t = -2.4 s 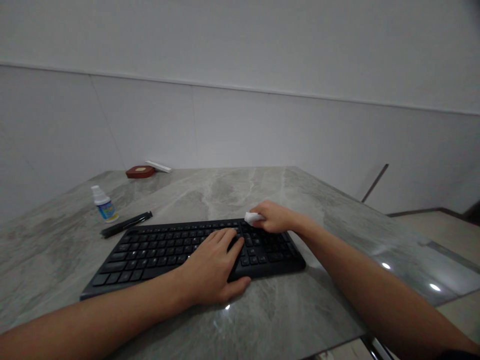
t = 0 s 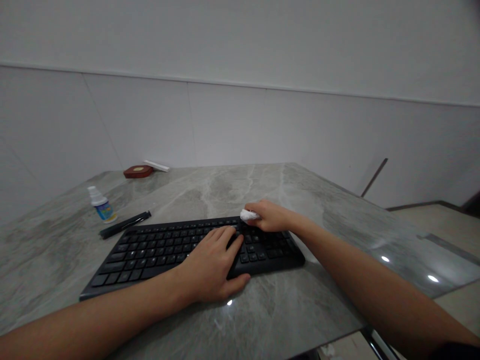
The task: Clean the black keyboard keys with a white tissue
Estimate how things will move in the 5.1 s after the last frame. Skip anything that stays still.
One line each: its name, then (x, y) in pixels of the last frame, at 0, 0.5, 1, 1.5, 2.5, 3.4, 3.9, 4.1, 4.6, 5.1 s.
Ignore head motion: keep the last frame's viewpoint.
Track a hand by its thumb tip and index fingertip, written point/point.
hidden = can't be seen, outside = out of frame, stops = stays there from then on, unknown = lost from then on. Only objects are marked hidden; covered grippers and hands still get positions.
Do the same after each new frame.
white tissue: (248, 215) (252, 218) (249, 220) (247, 215) (249, 217) (250, 220) (251, 226) (248, 210) stops
right hand: (252, 223)/(250, 222) (257, 226)/(259, 227) (254, 229)/(257, 229) (254, 221)/(254, 224) (256, 222)/(253, 225) (262, 222)/(245, 229) (262, 226)/(246, 234) (249, 220)/(245, 219) (250, 219)/(251, 220) (252, 219)/(255, 221)

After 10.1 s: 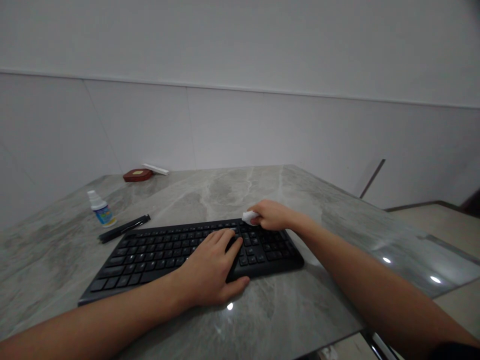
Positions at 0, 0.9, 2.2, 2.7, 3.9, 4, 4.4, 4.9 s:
right hand: (257, 221)/(254, 223) (252, 219)/(251, 219) (253, 222)/(254, 222) (261, 222)/(263, 222) stops

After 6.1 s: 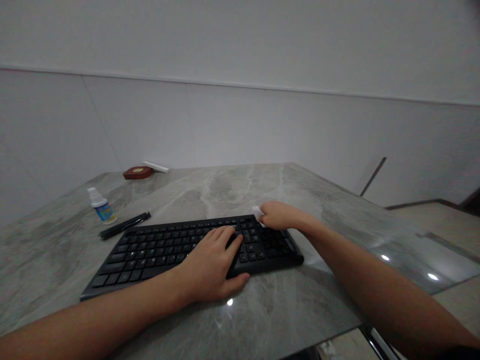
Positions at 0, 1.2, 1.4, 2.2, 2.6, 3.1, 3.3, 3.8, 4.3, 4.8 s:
right hand: (261, 218)/(264, 220) (258, 227)/(255, 225) (262, 226)/(260, 225) (264, 217)/(267, 217) (264, 220)/(266, 220) (259, 219)/(261, 220) (259, 217)/(260, 219) stops

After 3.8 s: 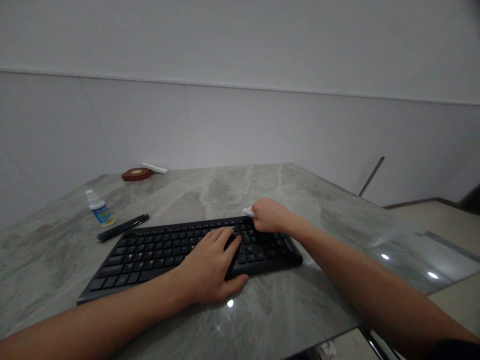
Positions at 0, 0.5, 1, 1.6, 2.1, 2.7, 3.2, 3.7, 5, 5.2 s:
white tissue: (249, 211) (248, 211) (251, 210) (258, 210) (254, 212) (259, 209) (262, 215) (260, 212) (259, 221) (263, 220)
right hand: (257, 220)/(255, 219) (255, 222)/(254, 218) (257, 221)/(256, 218) (260, 218)/(263, 219) (259, 218)/(261, 218) (266, 217)/(266, 216) (270, 222)/(269, 222) (267, 221)/(268, 220) (267, 227)/(262, 228) (268, 227)/(265, 227)

